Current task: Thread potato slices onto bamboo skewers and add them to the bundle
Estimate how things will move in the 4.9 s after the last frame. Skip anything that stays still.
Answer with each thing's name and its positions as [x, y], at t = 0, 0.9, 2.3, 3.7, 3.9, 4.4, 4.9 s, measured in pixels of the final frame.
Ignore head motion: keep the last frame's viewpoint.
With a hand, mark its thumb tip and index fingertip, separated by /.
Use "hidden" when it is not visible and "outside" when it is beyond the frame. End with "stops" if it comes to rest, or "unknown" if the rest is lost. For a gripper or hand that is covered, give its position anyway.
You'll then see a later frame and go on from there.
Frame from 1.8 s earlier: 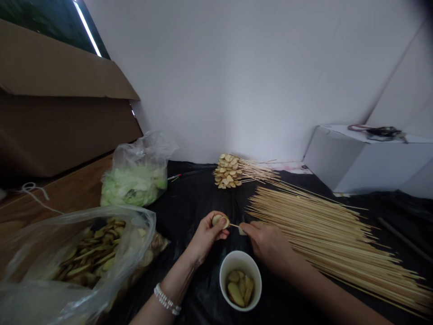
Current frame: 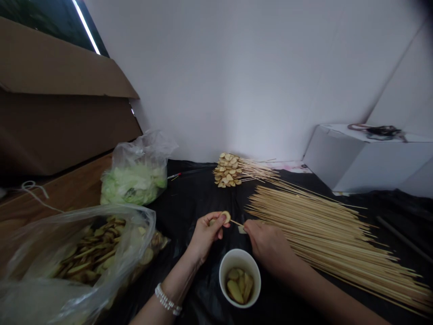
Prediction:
yellow potato slice: [226, 217] [227, 218] [230, 223] [235, 215] [235, 215] [233, 219] [234, 219]
pale potato slice: hidden [215, 223] [219, 226] [217, 217] [219, 217] [216, 213] [216, 213]
left hand: [228, 215]/[229, 218] [231, 220]/[230, 221] [235, 225]/[232, 229] [221, 217]/[220, 210] [220, 215]/[219, 207] [219, 213]/[218, 210] [220, 213]/[221, 211]

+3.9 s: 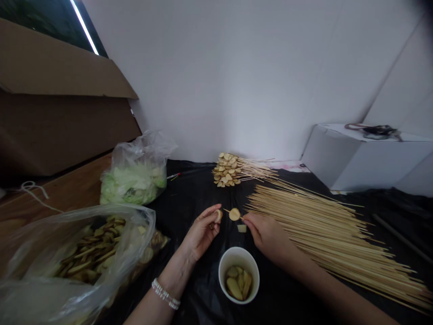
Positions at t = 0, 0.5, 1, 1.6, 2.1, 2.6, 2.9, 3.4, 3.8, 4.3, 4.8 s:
yellow potato slice: [234, 214] [232, 218] [233, 218] [233, 220] [232, 220] [234, 219] [234, 218] [232, 218] [231, 224] stops
left hand: [220, 214]/[219, 206] [218, 212]/[217, 209] [219, 212]/[221, 210] [223, 214]/[224, 214] [223, 212]/[223, 216] [225, 215]/[225, 220] [226, 216]/[226, 221] [225, 214]/[224, 217] [227, 215]/[226, 217] stops

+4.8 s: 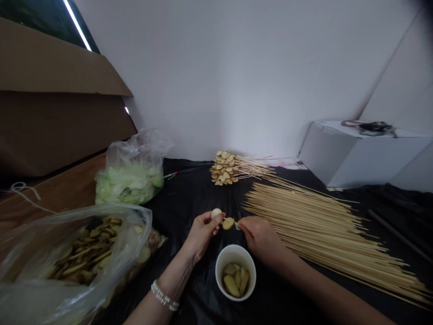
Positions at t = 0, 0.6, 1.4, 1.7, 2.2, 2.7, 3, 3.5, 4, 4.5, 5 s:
pale potato slice: [216, 214] [215, 211] [215, 214] [217, 214] [215, 212] [223, 218] [225, 216] [223, 218] [221, 217] [215, 212] [212, 209]
left hand: [225, 215]/[226, 215] [221, 213]/[221, 202] [222, 215]/[223, 207] [218, 209]/[223, 205] [222, 213]/[220, 206] [230, 220]/[228, 212] [225, 215]/[222, 210] [230, 226]/[228, 223] [224, 225]/[224, 222] [216, 216]/[216, 213] [212, 212]/[210, 209]
right hand: [241, 225]/[240, 234] [242, 223]/[238, 229] [242, 225]/[239, 232] [242, 224]/[238, 231] [242, 225]/[238, 231] [240, 227]/[237, 234] [240, 224]/[237, 231] [237, 228]/[233, 235] [238, 228]/[226, 228] [241, 225]/[227, 222] [240, 224]/[230, 222]

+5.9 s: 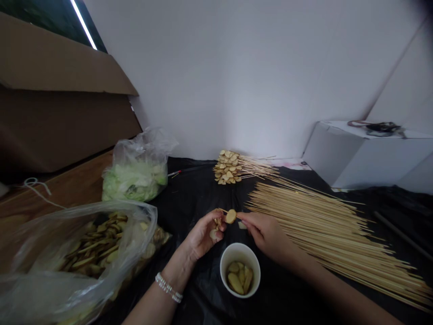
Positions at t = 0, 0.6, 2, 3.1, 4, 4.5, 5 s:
pale potato slice: [214, 234] hidden [212, 219] [214, 222] [211, 219] stops
left hand: [223, 215]/[222, 216] [229, 220]/[228, 217] [230, 219]/[227, 217] [233, 223]/[229, 224] [230, 219]/[229, 215] [229, 218]/[229, 207] [230, 218]/[229, 208]
right hand: [245, 223]/[233, 217] [247, 226]/[230, 215] [248, 228]/[229, 215] [240, 235]/[236, 232] [247, 225]/[234, 219] [251, 227]/[232, 214] [253, 228]/[233, 217]

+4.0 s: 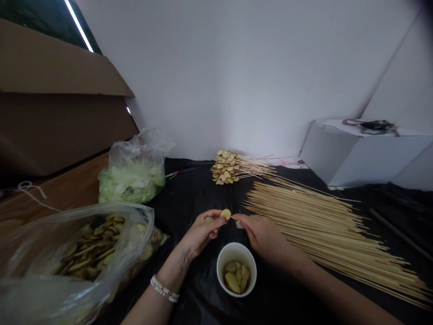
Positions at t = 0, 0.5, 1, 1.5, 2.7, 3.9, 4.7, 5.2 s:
left hand: [227, 219]/[226, 215] [225, 218]/[226, 207] [226, 218]/[226, 208] [233, 224]/[232, 214] [220, 213]/[219, 207] [224, 214]/[222, 216] [226, 215]/[225, 218] [228, 217]/[228, 221]
right hand: [244, 225]/[231, 219] [248, 227]/[230, 214] [250, 227]/[230, 217] [245, 234]/[234, 234] [242, 224]/[229, 218] [239, 227]/[229, 226] [240, 225]/[238, 231] [241, 226]/[238, 232]

